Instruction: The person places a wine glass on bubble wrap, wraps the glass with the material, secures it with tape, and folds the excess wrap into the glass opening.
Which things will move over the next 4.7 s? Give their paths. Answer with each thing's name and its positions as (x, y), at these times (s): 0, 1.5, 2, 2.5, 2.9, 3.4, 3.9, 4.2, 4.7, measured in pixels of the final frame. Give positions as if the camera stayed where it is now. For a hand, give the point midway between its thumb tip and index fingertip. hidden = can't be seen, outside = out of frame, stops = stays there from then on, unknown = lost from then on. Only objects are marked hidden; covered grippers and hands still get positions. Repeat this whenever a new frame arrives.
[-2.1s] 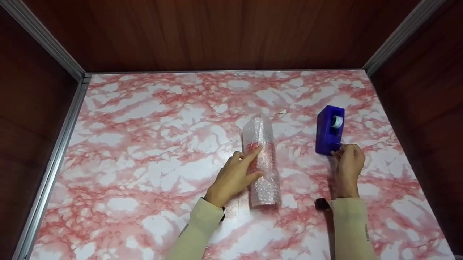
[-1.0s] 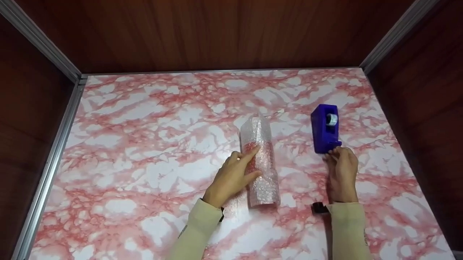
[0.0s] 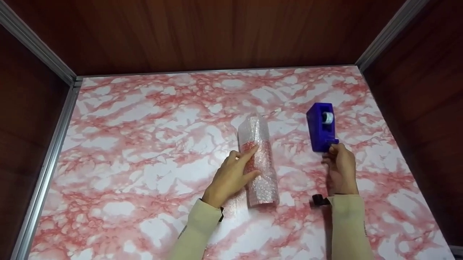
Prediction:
piece of clear tape: hidden (308, 149) (283, 153) (255, 161) (256, 161) (258, 160) hidden hidden hidden
right hand: (334, 145) (313, 147) (289, 150) (258, 160) (257, 160) (265, 155) (266, 148) stops

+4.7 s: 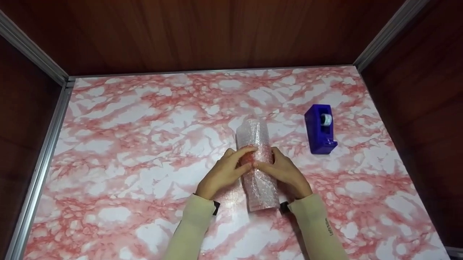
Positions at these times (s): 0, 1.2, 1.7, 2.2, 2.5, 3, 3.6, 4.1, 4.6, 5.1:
red wine glass in bubble wrap: (257, 165) (265, 149) (261, 154) (260, 154) (256, 155) (253, 157) stops
left hand: (259, 154) (253, 151) (246, 157) (251, 155) stops
right hand: (262, 154) (266, 152) (262, 161) (275, 160) (269, 160) (267, 165) (269, 169) (264, 165) stops

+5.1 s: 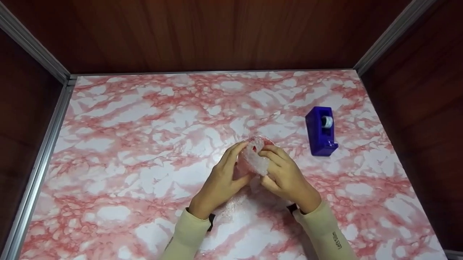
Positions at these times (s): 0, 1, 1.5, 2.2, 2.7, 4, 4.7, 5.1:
left hand: (254, 156) (254, 156) (252, 157) (250, 159) (251, 162) (255, 166) (257, 169) (261, 166)

